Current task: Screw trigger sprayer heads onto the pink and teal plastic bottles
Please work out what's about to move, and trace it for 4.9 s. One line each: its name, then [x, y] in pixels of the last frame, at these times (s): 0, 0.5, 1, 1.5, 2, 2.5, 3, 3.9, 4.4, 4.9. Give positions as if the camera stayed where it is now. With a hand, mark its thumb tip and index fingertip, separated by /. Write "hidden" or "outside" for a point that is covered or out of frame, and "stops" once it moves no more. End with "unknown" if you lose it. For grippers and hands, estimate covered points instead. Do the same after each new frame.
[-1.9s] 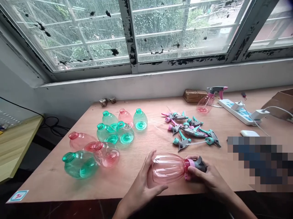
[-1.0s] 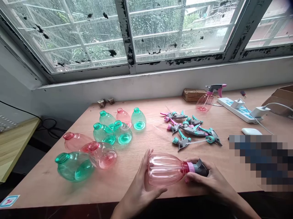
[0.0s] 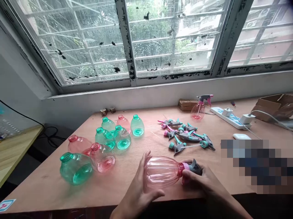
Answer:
left hand: [163, 192]/[146, 152] [159, 185]/[142, 151] [162, 191]/[144, 151] [162, 191]/[144, 151] [162, 191]/[143, 151] [163, 195]/[144, 152] [162, 193]/[143, 152] [159, 189]/[143, 152] [162, 194]/[143, 152] [158, 191]/[146, 154]

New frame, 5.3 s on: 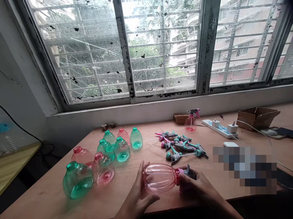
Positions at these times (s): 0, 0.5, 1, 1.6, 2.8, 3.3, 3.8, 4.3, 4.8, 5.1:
left hand: [158, 195]/[144, 160] [157, 192]/[143, 161] [154, 188]/[143, 161] [154, 187]/[145, 162] [158, 193]/[144, 161] [157, 190]/[145, 160] [157, 191]/[145, 161] [156, 188]/[144, 160] [156, 190]/[145, 161] [155, 187]/[147, 163]
right hand: [179, 173]/[177, 174] [176, 179]/[174, 172] [176, 178]/[175, 173] [177, 177]/[176, 174] [178, 174]/[177, 173] [179, 174]/[177, 173] [179, 174]/[177, 172] [178, 175]/[177, 173] stops

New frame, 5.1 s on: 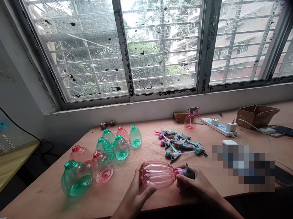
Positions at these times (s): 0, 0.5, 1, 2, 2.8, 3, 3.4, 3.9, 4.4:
right hand: [176, 174]/[175, 174] [176, 175]/[176, 174] [176, 175]/[177, 176] stops

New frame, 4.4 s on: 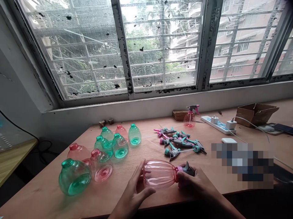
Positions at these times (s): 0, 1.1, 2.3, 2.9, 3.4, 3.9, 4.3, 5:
pink plastic bottle: [160, 174] [151, 188] [202, 125] stops
pink and grey trigger sprayer head: [187, 171] [182, 186] [207, 112] [209, 110] stops
pink plastic bottle: [101, 165] [101, 165] [121, 163] [149, 175] [153, 175] [153, 175] [155, 175] [138, 165]
pink and grey trigger sprayer head: [165, 141] [165, 141] [165, 141] [165, 141] [165, 141] [165, 141] [163, 142] [198, 153]
left hand: [152, 186]/[144, 158] [139, 182]/[141, 167] [123, 165]/[116, 152] [152, 184]/[141, 159] [157, 191]/[147, 162] [156, 188]/[148, 162] [156, 189]/[149, 161] [144, 172]/[130, 155]
right hand: [176, 171]/[177, 176] [172, 187]/[172, 186] [205, 104]/[208, 103] [168, 144]/[165, 138] [167, 167]/[164, 150] [172, 144]/[168, 137] [160, 147]/[160, 140] [202, 146]/[197, 159]

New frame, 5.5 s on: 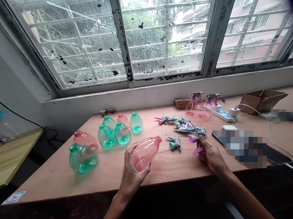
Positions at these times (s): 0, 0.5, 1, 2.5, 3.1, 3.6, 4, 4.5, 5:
pink plastic bottle: [145, 153] [157, 159] [159, 161] [159, 160] [159, 163] stops
pink and grey trigger sprayer head: [197, 142] [183, 155] [185, 158] stops
left hand: [147, 160]/[139, 144] [156, 173]/[148, 147] [156, 175]/[147, 146] [154, 167]/[147, 147] [157, 177]/[147, 146] [158, 181]/[146, 145] [158, 178]/[146, 145] stops
right hand: [199, 137]/[200, 148] [181, 148]/[178, 149] [176, 161]/[175, 157] [177, 162]/[176, 158] [176, 163]/[177, 159] [176, 163]/[177, 159] [176, 162]/[177, 158] [177, 164]/[177, 160] [176, 164]/[177, 161]

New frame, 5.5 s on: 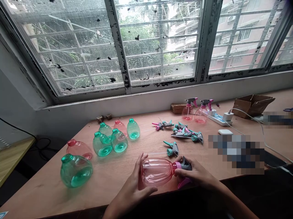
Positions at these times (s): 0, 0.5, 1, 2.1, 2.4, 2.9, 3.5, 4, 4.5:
left hand: [155, 186]/[143, 153] [154, 189]/[143, 154] [154, 188]/[147, 156] [150, 177]/[146, 157] [149, 176]/[146, 157] [149, 174]/[146, 156] [153, 187]/[146, 157] [155, 187]/[143, 154] [153, 181]/[143, 152]

